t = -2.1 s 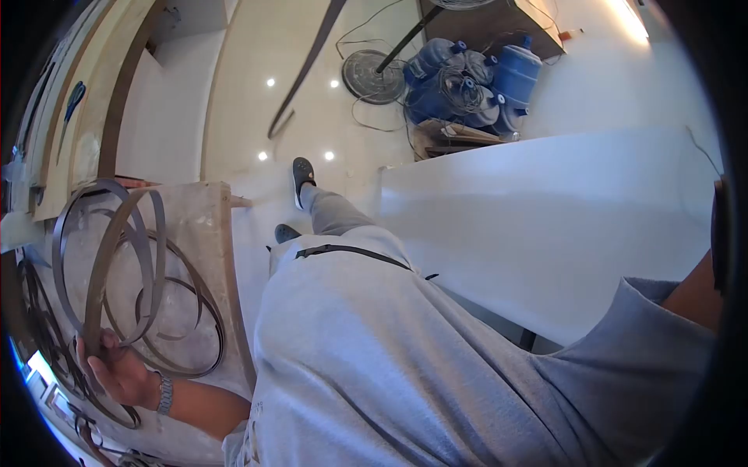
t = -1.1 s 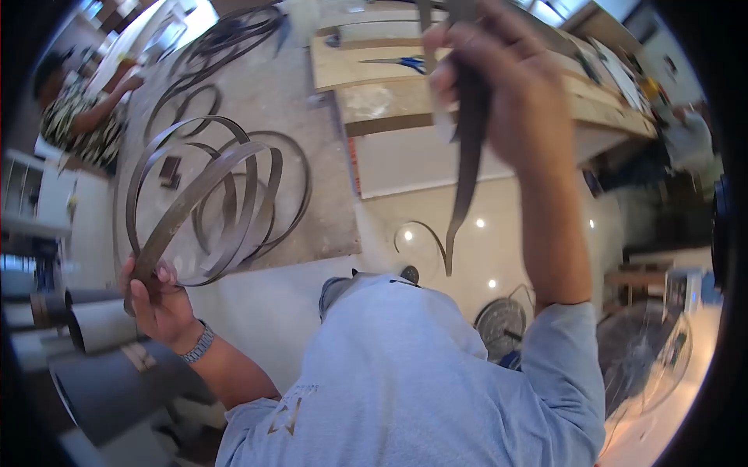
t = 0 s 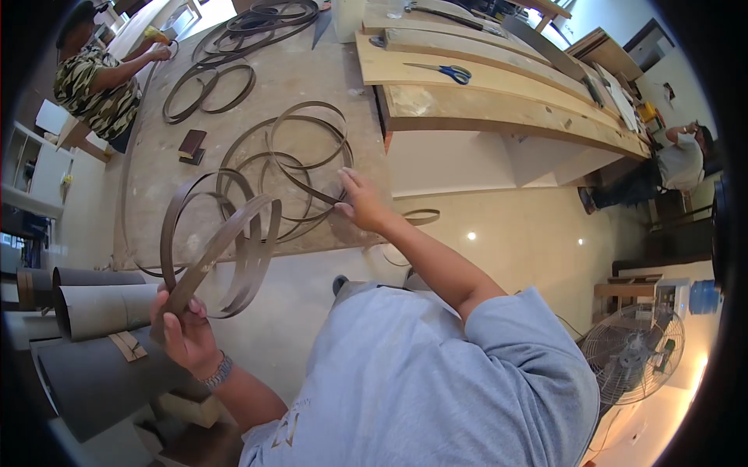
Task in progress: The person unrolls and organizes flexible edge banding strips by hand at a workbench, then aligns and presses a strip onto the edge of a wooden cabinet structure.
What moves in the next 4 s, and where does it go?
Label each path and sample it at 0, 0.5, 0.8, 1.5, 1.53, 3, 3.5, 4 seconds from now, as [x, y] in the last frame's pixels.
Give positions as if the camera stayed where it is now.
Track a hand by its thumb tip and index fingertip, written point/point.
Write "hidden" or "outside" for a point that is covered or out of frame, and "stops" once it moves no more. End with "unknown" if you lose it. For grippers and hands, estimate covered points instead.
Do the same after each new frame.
brown edge banding strip: [231, 228] [462, 226] [508, 209] [555, 253] [555, 249] [489, 212] [493, 208] [449, 197]
brown edge banding strip: [310, 190] [396, 207] stops
left hand: [165, 322]/[160, 293] [412, 268]/[406, 233] [500, 230]/[491, 203] [499, 231]/[495, 216] [501, 234]/[496, 220] [472, 239]/[471, 246] [464, 263]/[466, 268] [435, 237]/[432, 238]
right hand: [340, 205]/[342, 172] [484, 214]/[488, 182] [526, 216]/[524, 199] [615, 197]/[608, 194] [613, 197]/[606, 194] [566, 44]/[560, 28] outside [476, 57]/[469, 44]

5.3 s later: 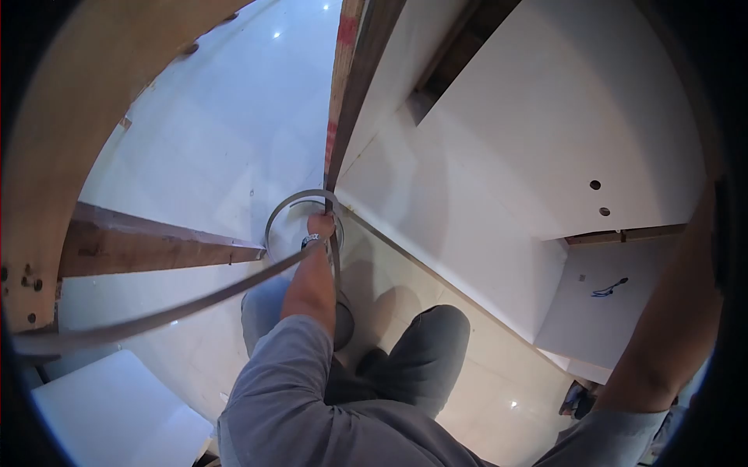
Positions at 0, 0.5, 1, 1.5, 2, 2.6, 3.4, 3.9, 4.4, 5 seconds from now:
brown edge banding strip: [342, 134] [359, 86] [377, 66] outside [338, 124] [353, 155] [346, 143] hidden hidden [568, 335]
left hand: [329, 214]/[326, 215] [329, 206]/[327, 204] [333, 207]/[330, 206] [336, 192]/[337, 198] [340, 197]/[395, 203] [339, 214]/[352, 212] [331, 207]/[336, 210] unknown

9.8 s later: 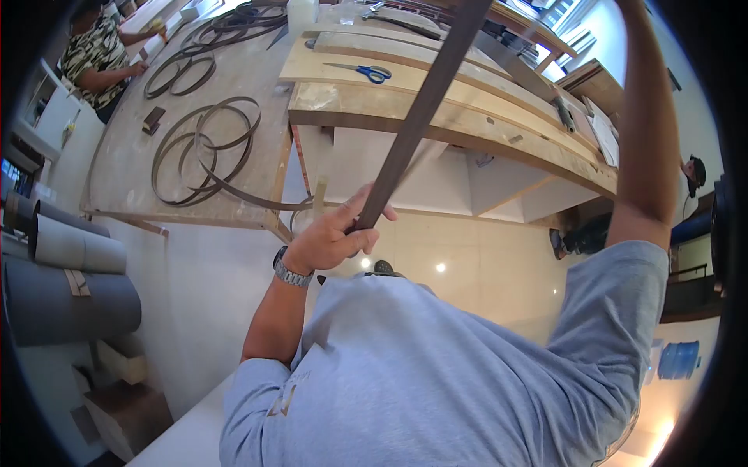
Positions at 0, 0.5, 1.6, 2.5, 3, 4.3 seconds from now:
brown edge banding strip: [413, 130] [428, 168] [348, 127] [424, 144] [388, 107] [332, 180]

